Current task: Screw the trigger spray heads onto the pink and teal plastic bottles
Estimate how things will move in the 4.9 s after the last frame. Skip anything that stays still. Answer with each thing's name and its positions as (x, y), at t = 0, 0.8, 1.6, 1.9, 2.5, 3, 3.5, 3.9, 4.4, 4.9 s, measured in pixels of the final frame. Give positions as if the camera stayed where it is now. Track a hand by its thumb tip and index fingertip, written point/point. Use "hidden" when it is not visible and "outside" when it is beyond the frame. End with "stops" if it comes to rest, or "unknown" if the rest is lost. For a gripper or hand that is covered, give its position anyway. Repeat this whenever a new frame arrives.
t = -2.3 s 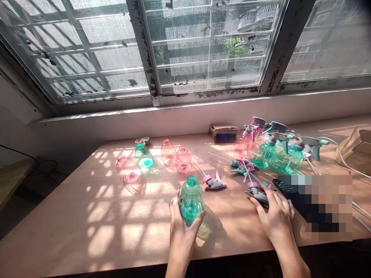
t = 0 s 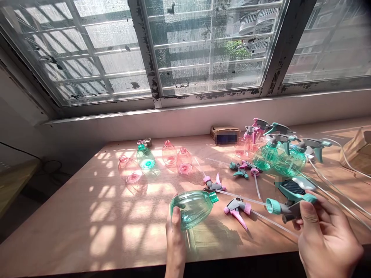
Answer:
teal translucent plastic bottle: (192, 208) (200, 210) (192, 214) (197, 214) (198, 210) (200, 207) stops
teal and grey trigger spray head: (291, 208) (232, 206) (228, 219) (236, 216) (238, 218) (239, 219) stops
left hand: (173, 203)/(182, 196) (185, 205)/(181, 196) (176, 208)/(175, 195) (196, 217)/(184, 196) unknown
right hand: (299, 200)/(308, 197) (235, 199)/(233, 194) (219, 214)/(214, 208) (222, 212)/(221, 209) unknown

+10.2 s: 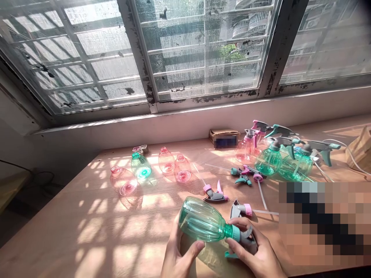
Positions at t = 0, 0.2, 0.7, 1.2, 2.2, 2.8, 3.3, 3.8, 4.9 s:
left hand: (200, 237)/(190, 207) (199, 235)/(188, 207) (196, 232)/(189, 208) (198, 233)/(188, 206) (197, 236)/(185, 207) (196, 234)/(183, 206) (197, 234)/(181, 206) (196, 234)/(183, 207) (202, 234)/(189, 206)

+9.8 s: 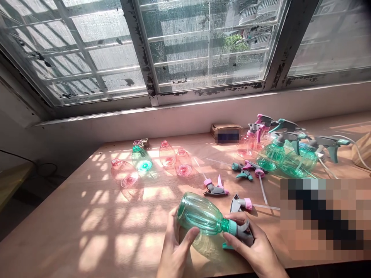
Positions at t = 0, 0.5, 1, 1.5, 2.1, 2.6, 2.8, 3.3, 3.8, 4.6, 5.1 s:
left hand: (196, 224)/(188, 203) (197, 228)/(188, 201) (198, 227)/(187, 201) (199, 228)/(184, 204) (202, 233)/(185, 204) (201, 230)/(186, 203) (199, 228)/(185, 204) (200, 230)/(185, 205) (198, 229)/(185, 206) stops

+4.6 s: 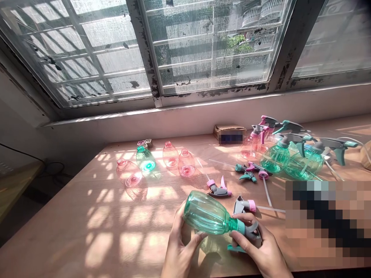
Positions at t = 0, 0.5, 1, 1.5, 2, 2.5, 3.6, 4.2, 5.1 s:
teal translucent plastic bottle: (207, 213) (207, 212) (207, 213) (207, 213) (206, 214) (206, 214) (207, 215) (204, 224) (205, 223)
teal and grey trigger spray head: (251, 233) (251, 234) (250, 234) (249, 235) (248, 235) (248, 236) (250, 236) (247, 240) hidden
left hand: (203, 228)/(191, 201) (200, 227)/(190, 201) (202, 230)/(190, 201) (200, 228)/(189, 202) (201, 228)/(188, 203) (202, 228)/(188, 203) (198, 228)/(188, 203) (197, 231)/(186, 203) (197, 227)/(182, 201)
right hand: (231, 230)/(231, 222) (231, 230)/(231, 222) (230, 231)/(230, 223) (230, 232)/(229, 223) (230, 232)/(230, 223) (230, 232)/(229, 224) (231, 232)/(231, 226) (234, 238)/(228, 229) unknown

